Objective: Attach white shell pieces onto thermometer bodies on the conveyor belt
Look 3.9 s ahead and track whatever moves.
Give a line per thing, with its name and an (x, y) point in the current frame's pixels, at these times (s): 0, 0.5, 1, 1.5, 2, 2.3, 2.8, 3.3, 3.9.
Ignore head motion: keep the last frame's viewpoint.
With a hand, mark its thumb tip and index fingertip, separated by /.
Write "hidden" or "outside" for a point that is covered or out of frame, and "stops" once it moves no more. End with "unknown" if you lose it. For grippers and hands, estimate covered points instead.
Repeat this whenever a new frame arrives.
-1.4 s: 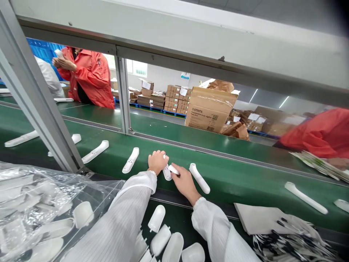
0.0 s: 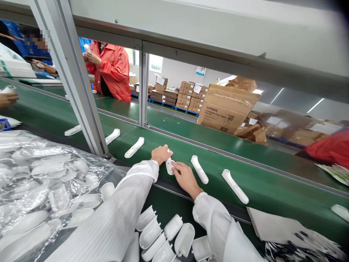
white thermometer body: (169, 164) (177, 166) (212, 181) stops
white thermometer body: (134, 147) (134, 147) (151, 154) (165, 162) (174, 165) (182, 166) stops
white thermometer body: (112, 136) (112, 136) (112, 136) (112, 136) (112, 136) (130, 146) (148, 156) (154, 159) (163, 162)
white shell piece: (173, 168) (179, 171) hidden hidden hidden hidden hidden hidden hidden
white shell piece: hidden hidden (142, 222) (171, 161) (177, 169) hidden hidden hidden hidden
white shell piece: hidden hidden hidden (174, 227) (174, 227) (174, 227) (170, 218) (170, 201) (166, 167)
left hand: (170, 152)/(166, 151) (179, 155)/(175, 154) (160, 146)/(156, 141) (165, 149)/(160, 149) (173, 152)/(168, 151) (163, 139)/(156, 134) (155, 144)/(151, 142) (159, 147)/(154, 147) (166, 150)/(163, 150)
right hand: (175, 168)/(169, 163) (180, 176)/(176, 169) (142, 219)/(141, 221) (174, 165)/(168, 157) (177, 173)/(173, 165) (172, 215)/(166, 207) (176, 208)/(172, 196) (172, 201)/(167, 186) (167, 172)/(165, 166)

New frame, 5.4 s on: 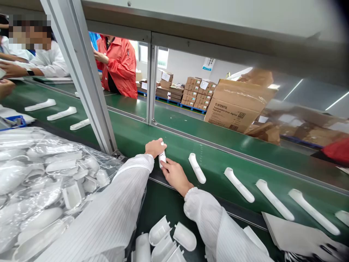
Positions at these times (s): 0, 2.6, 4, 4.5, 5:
white thermometer body: (162, 157) (319, 205) stops
white shell piece: hidden (214, 217) hidden (188, 187) (193, 189)
left hand: (164, 145)/(162, 145) (192, 150)/(188, 155) unknown
right hand: (164, 168)/(159, 163) (219, 211)/(211, 204) unknown

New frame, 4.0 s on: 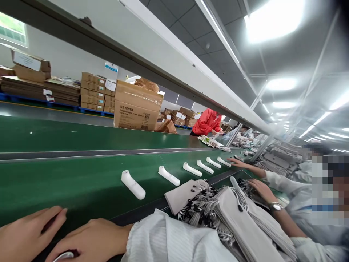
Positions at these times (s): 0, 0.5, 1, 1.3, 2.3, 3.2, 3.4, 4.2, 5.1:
white thermometer body: outside outside outside outside outside outside (11, 235) (124, 208) (124, 208)
white shell piece: hidden (65, 255) (62, 261) (61, 256) (105, 219) (63, 220) (67, 215) hidden hidden
white shell piece: hidden hidden hidden hidden hidden hidden hidden (50, 217) (69, 219)

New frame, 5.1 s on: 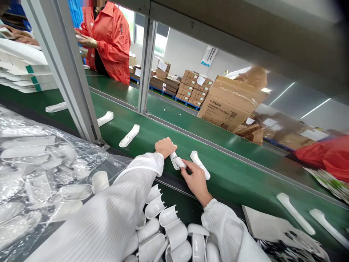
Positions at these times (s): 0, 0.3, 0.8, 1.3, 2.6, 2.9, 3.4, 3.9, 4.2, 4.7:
white thermometer body: (174, 158) (181, 161) (241, 182) stops
white thermometer body: (129, 136) (129, 136) (129, 136) (157, 149) (212, 167) stops
white thermometer body: (105, 119) (105, 119) (105, 119) (105, 119) (147, 143) (156, 148) (165, 153) (181, 153) stops
white thermometer body: (57, 107) (57, 107) (57, 107) (57, 107) (57, 107) (57, 107) (57, 107) (126, 131) (149, 139) (160, 148)
white shell piece: hidden hidden hidden hidden (164, 170) (169, 150) (166, 160) hidden hidden hidden
white shell piece: hidden hidden hidden hidden (167, 218) (167, 218) (167, 218) (166, 216) (168, 205) (164, 148)
left hand: (174, 146)/(169, 144) (178, 148)/(173, 146) (176, 133)/(166, 130) (160, 139)/(155, 135) (150, 134)/(145, 131) (155, 136)/(150, 135) (162, 139)/(157, 139) (152, 123)/(138, 120) (151, 125)/(139, 125) (156, 137)/(151, 136)
right hand: (184, 167)/(181, 160) (184, 171)/(180, 165) (164, 179)/(159, 176) (175, 157)/(165, 151) (170, 166)/(159, 163) (174, 150)/(167, 146) (166, 163)/(161, 157) (165, 214)/(158, 211) (173, 194)/(166, 195) (169, 151)/(162, 144)

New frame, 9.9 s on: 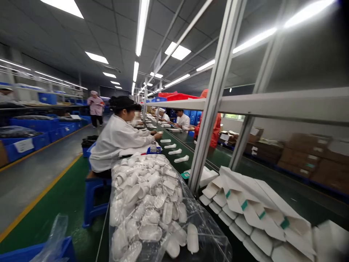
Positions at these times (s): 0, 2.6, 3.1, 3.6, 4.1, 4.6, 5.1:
white thermometer body: hidden (204, 177) (204, 177) (204, 177) (220, 197) (242, 222) (274, 261)
white and teal carton: hidden (219, 197) (234, 202) (281, 231) outside outside outside

